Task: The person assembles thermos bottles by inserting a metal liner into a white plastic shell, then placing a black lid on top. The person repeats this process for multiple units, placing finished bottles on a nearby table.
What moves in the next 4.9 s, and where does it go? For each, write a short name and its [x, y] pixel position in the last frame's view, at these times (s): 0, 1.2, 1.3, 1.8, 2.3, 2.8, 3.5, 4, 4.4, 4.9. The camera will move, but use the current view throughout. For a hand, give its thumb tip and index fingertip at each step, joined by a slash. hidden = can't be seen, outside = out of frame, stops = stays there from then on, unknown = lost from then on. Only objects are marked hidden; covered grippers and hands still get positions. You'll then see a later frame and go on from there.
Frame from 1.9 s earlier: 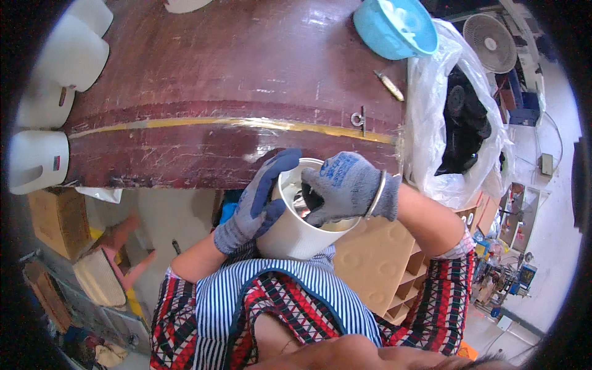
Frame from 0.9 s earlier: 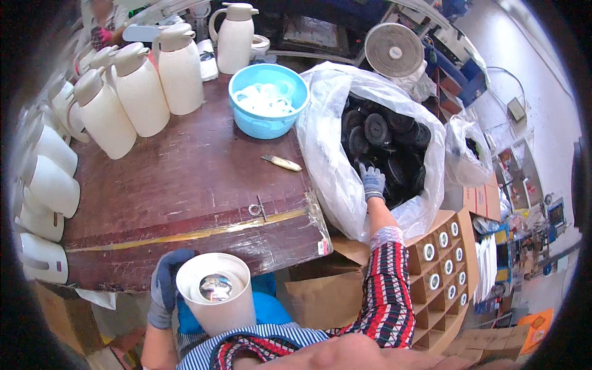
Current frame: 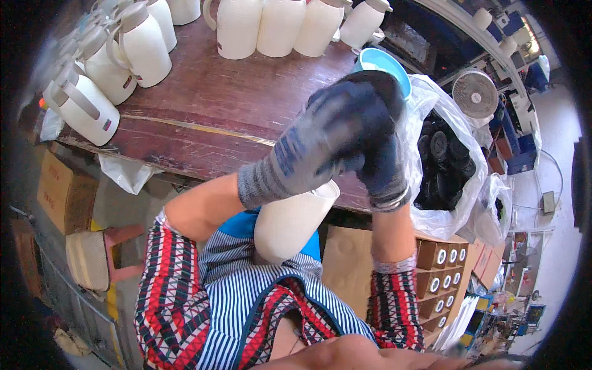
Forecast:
round black lid: [375, 92] [320, 187] [322, 187] [321, 189] [317, 188] [306, 182] [309, 184] [307, 181] [313, 176] [302, 181]
left hand: [355, 156]/[378, 112] [308, 199]/[318, 180] [310, 202]/[319, 184] [312, 213]/[321, 195] [301, 200]/[312, 188] [268, 152]/[279, 145] [282, 163]/[290, 146] [302, 163]/[314, 165] [298, 142]/[307, 152] [319, 158]/[329, 163]
right hand: [361, 122]/[359, 95] [342, 198]/[327, 179] [345, 199]/[329, 181] [349, 204]/[331, 187] [336, 213]/[324, 191] [306, 238]/[299, 209] [331, 221]/[325, 172] [301, 269]/[255, 226] [316, 243]/[286, 198] [279, 254]/[230, 212]

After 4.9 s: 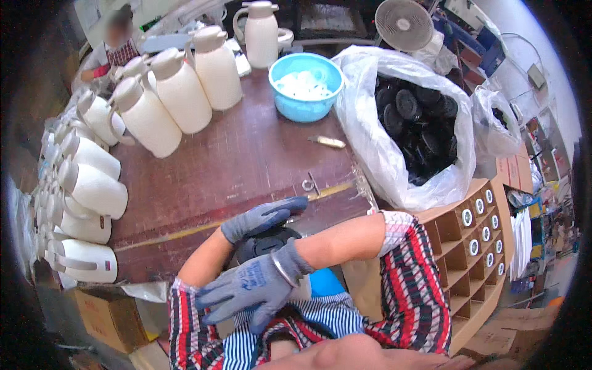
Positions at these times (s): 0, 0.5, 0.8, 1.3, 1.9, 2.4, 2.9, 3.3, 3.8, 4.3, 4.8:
white plastic thermos shell: [278, 277] [278, 282] [284, 285] [278, 286] [282, 292] [289, 289] [278, 285] [281, 292] [308, 283] [198, 241] [108, 203]
round black lid: [266, 248] [276, 245] [275, 244] [281, 250] [282, 259] [286, 264] [280, 255] [294, 281] hidden hidden hidden
small metal T-shaped key: [311, 184] [311, 184] [311, 184] [311, 184] [311, 184] [305, 183] [299, 181] [292, 281] [369, 251] [349, 215] [328, 180]
left hand: [279, 211]/[294, 205] [268, 236]/[281, 218] [247, 235]/[260, 218] [268, 228]/[287, 220] [290, 262]/[310, 249] [265, 223]/[289, 221] [232, 232]/[271, 222] [265, 251]/[286, 239] [284, 300]/[280, 282] [157, 209]/[158, 194] [111, 183]/[112, 182]
right hand: [268, 327]/[215, 309] [292, 320]/[238, 302] [305, 310]/[255, 290] [323, 313]/[271, 292] [311, 336]/[258, 325] [283, 200]/[279, 177] [296, 190]/[298, 177] [303, 287]/[279, 285] [361, 253]/[368, 252] [324, 199]/[326, 196] [311, 151]/[309, 144]

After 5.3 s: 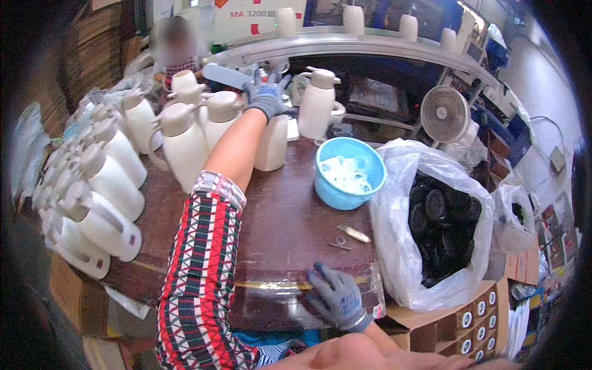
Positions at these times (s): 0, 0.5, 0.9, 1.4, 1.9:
white plastic thermos shell: [270, 137] [299, 222] [279, 365] outside outside
shiny metal liner: [465, 347] [465, 347] [465, 347] [465, 354] [478, 348]
left hand: [294, 114]/[286, 76] [212, 183]/[202, 155] [214, 348]/[213, 327] [236, 317]/[246, 312] [257, 320]/[259, 293]
right hand: [308, 299]/[311, 274] [339, 303]/[364, 259] outside [471, 345]/[481, 335] [490, 344]/[500, 332]

